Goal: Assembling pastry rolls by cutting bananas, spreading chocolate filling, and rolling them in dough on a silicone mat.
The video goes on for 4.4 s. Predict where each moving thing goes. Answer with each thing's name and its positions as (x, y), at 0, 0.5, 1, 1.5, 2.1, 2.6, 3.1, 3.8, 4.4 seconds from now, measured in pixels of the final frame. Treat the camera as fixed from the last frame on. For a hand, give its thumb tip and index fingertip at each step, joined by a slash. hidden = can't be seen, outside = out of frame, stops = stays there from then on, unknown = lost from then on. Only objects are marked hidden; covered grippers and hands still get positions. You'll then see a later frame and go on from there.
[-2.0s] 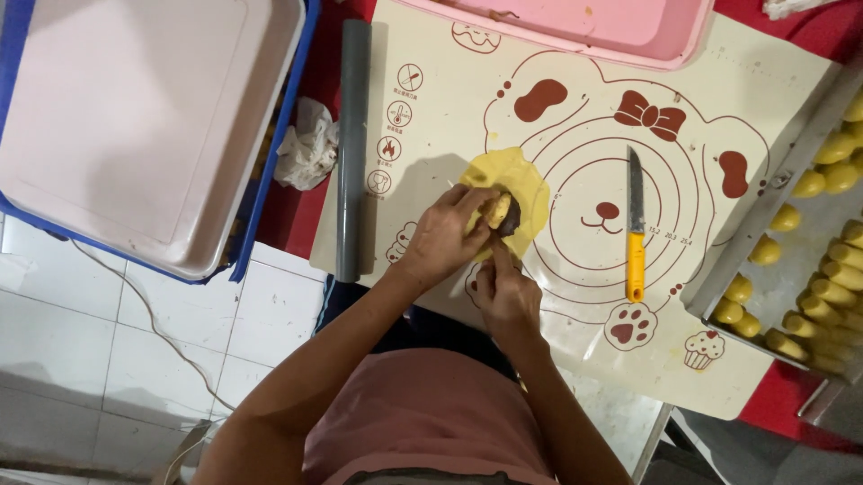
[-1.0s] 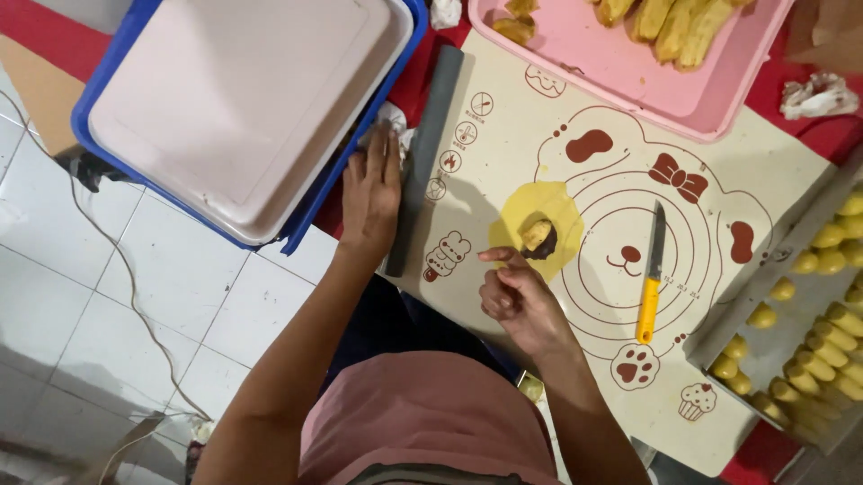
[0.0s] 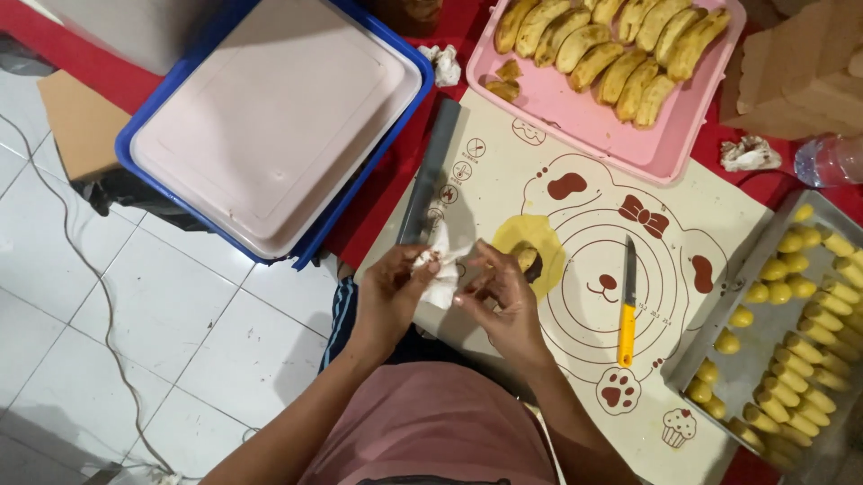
yellow-handled knife: (627, 302) (627, 302) (627, 302) (627, 302) (628, 291) (633, 296) (651, 294) (629, 333) (638, 314)
crumpled white tissue: (442, 265) (450, 278) (404, 174) (401, 142) (422, 151) stops
left hand: (439, 263)/(435, 252) (448, 290)/(455, 271) (385, 187)/(399, 174) (399, 165)/(397, 168) (383, 195)/(415, 160) (448, 143)/(464, 133) (526, 10)/outside outside outside
right hand: (454, 300)/(482, 243) (441, 299)/(442, 295) (469, 261)/(496, 228) (535, 302)/(550, 283) (607, 316)/(635, 299) (630, 316)/(647, 294) (656, 301)/(668, 286) (645, 324)/(626, 340) (637, 318)/(658, 305)

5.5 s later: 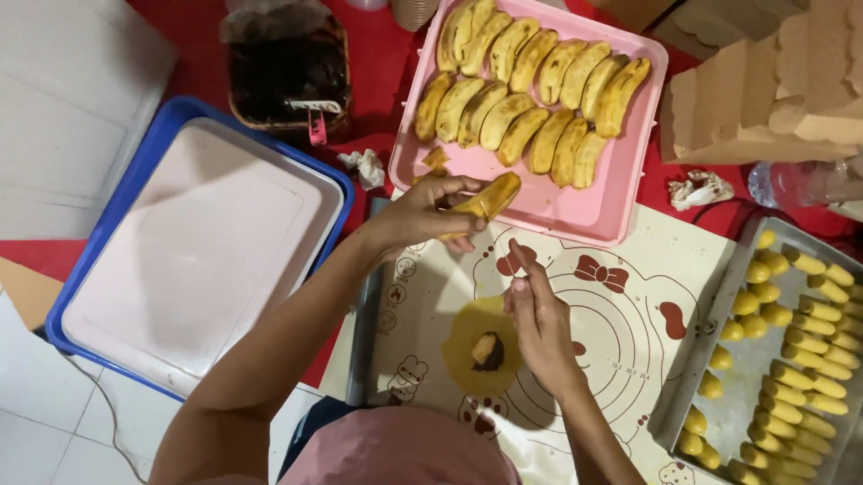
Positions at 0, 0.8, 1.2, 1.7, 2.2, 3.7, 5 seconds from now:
yellow-handled knife: (518, 261) (487, 224) (484, 226) (501, 231) (543, 245) (519, 223) (485, 223)
peeled banana: (483, 203) (457, 185) (456, 180) (455, 180) (423, 160) stops
cut banana slice: hidden hidden hidden hidden hidden (505, 188) (467, 188)
left hand: (484, 231)/(488, 198) (463, 204)/(463, 182) (464, 199)/(464, 177) (468, 193)/(467, 174) (487, 173)/(488, 175) (513, 201)/(513, 187) (467, 189)/(463, 178)
right hand: (524, 282)/(514, 248) (503, 246)/(489, 217) (496, 246)/(483, 215) (511, 240)/(503, 210) (555, 265)/(545, 248) (529, 254)/(524, 224) (495, 244)/(492, 208)

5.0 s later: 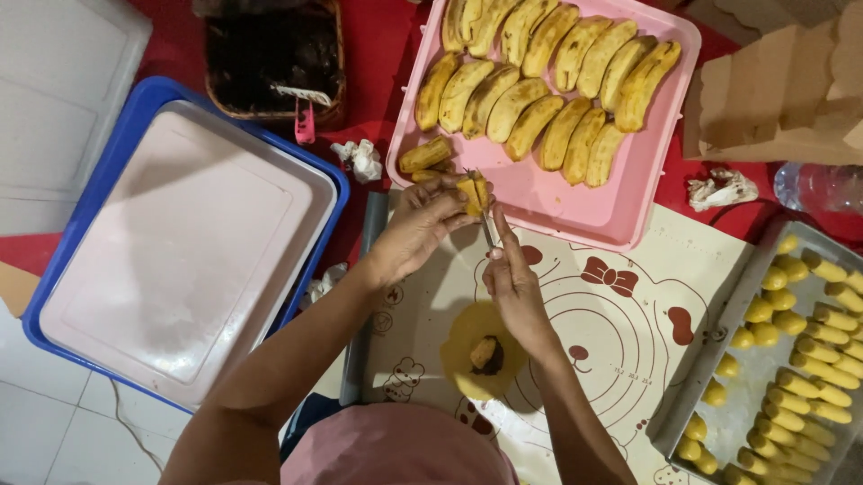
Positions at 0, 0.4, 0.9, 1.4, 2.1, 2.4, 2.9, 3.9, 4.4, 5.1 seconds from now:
yellow-handled knife: (488, 232) (496, 226) (506, 211) (493, 212) (498, 198) (500, 176) (513, 182) stops
cut banana slice: (469, 195) (460, 197) (462, 185) (462, 185) (450, 186) (440, 203) (489, 314) (508, 379) (500, 365) (492, 361)
browned banana offcut: hidden (484, 175) hidden hidden hidden (468, 188) stops
left hand: (470, 197)/(466, 184) (455, 195)/(455, 177) (461, 192)/(456, 168) (471, 195)/(466, 185) (468, 190)/(462, 171) (454, 208)/(450, 195) (500, 333)/(497, 305) (475, 401)/(463, 379) (486, 386)/(484, 348) (493, 383)/(487, 348)
right hand: (498, 254)/(497, 214) (511, 237)/(505, 194) (516, 221)/(504, 190) (509, 240)/(497, 204) (506, 220)/(507, 174) (507, 190)/(511, 174) (493, 341)/(489, 330) (516, 388)/(514, 378) (506, 373)/(507, 360) (497, 378)/(504, 359)

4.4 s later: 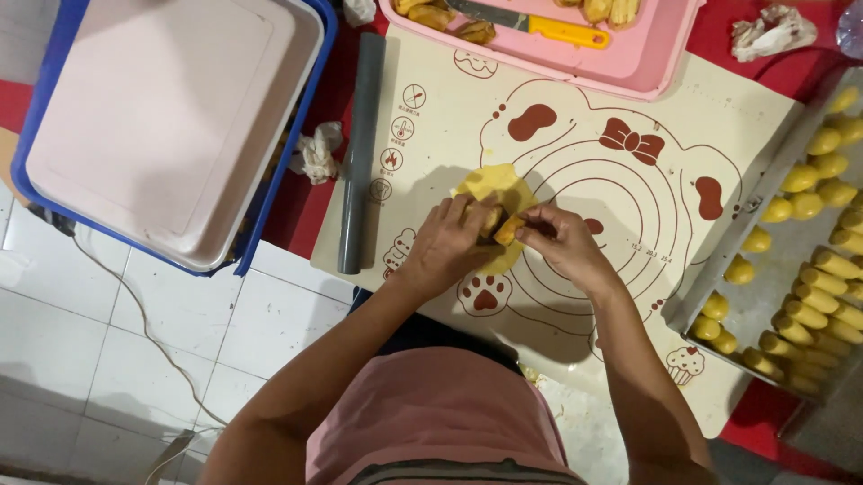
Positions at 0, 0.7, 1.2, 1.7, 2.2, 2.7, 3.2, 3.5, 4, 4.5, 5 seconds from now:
crumpled white tissue: (317, 152) (317, 152) (317, 152) (321, 145) (391, 228) (390, 285) (398, 295) (385, 298) (389, 309) (382, 303) (316, 178)
left hand: (493, 255)/(491, 205) (501, 250)/(495, 208) (505, 242)/(497, 203) (347, 182)/(346, 142) (380, 247)/(397, 245) (390, 312)/(378, 269) (385, 317)/(401, 291) (413, 339)/(407, 328) (383, 314)/(376, 307) (372, 302)/(375, 293) (336, 204)/(345, 184)
right hand: (514, 233)/(516, 223) (505, 240)/(513, 221) (508, 239)/(509, 215) (531, 235)/(528, 210) (393, 263)/(394, 209) (377, 295)/(381, 290) (399, 303)/(396, 288) (398, 308)/(375, 287) (386, 334)/(381, 301) (389, 323)/(388, 305) (508, 239)/(506, 231)

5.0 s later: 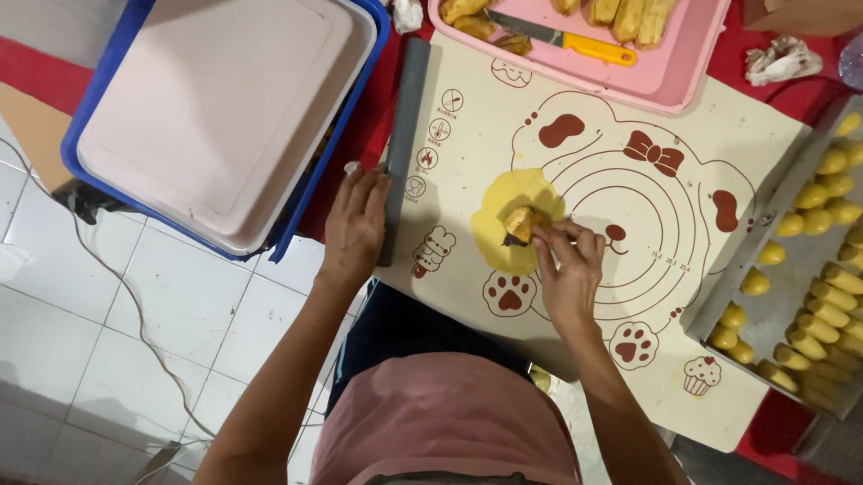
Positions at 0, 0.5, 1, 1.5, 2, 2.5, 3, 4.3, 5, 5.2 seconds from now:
yellow-handled knife: (561, 39) (561, 39) (561, 39) (561, 39) (558, 37) (580, 21) (599, 39) (555, 43) (556, 25) (573, 11)
crumpled white tissue: (359, 170) (376, 163) (362, 157) stops
peeled banana: (462, 7) (462, 7) (462, 7) (462, 7) (462, 7) (462, 7) outside hidden outside outside
left hand: (375, 196)/(386, 177) (369, 191)/(380, 159) (383, 203)/(399, 175) (373, 193)/(385, 170) (371, 175)/(385, 150) outside (472, 14)/outside outside outside outside
right hand: (540, 236)/(538, 229) (543, 233)/(543, 225) (545, 186)/(545, 168) (463, 100)/(458, 83) (563, 43)/(561, 19) (581, 32)/(588, 17) (594, 35)/outside (560, 48)/(573, 32) (559, 26)/(558, 9) (578, 10)/outside

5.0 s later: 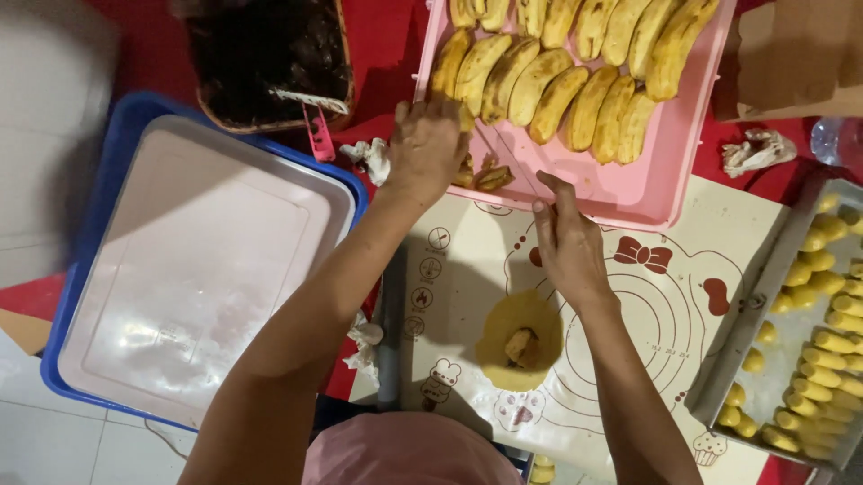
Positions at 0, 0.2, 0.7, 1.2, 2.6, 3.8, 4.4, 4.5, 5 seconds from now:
yellow-handled knife: (537, 189) (553, 186) (531, 189) (528, 189) (534, 175) (558, 198) (551, 202) stops
peeled banana: (462, 119) (473, 124) (472, 140) (472, 146) (474, 145) (444, 159) hidden hidden hidden
small banana tip: hidden hidden hidden hidden (487, 148) hidden (518, 373) (522, 374) hidden
left hand: (468, 138)/(453, 120) (470, 96)/(464, 104) (478, 153)/(484, 131) (483, 158)/(491, 139) (482, 154)/(482, 137) unknown
right hand: (541, 205)/(538, 181) (560, 202)/(555, 173) (540, 208)/(525, 179) (540, 207)/(524, 180) (532, 184)/(540, 183) (591, 230)/(599, 205) (618, 413)/(615, 395) (620, 420)/(608, 417) (587, 419)/(590, 396)

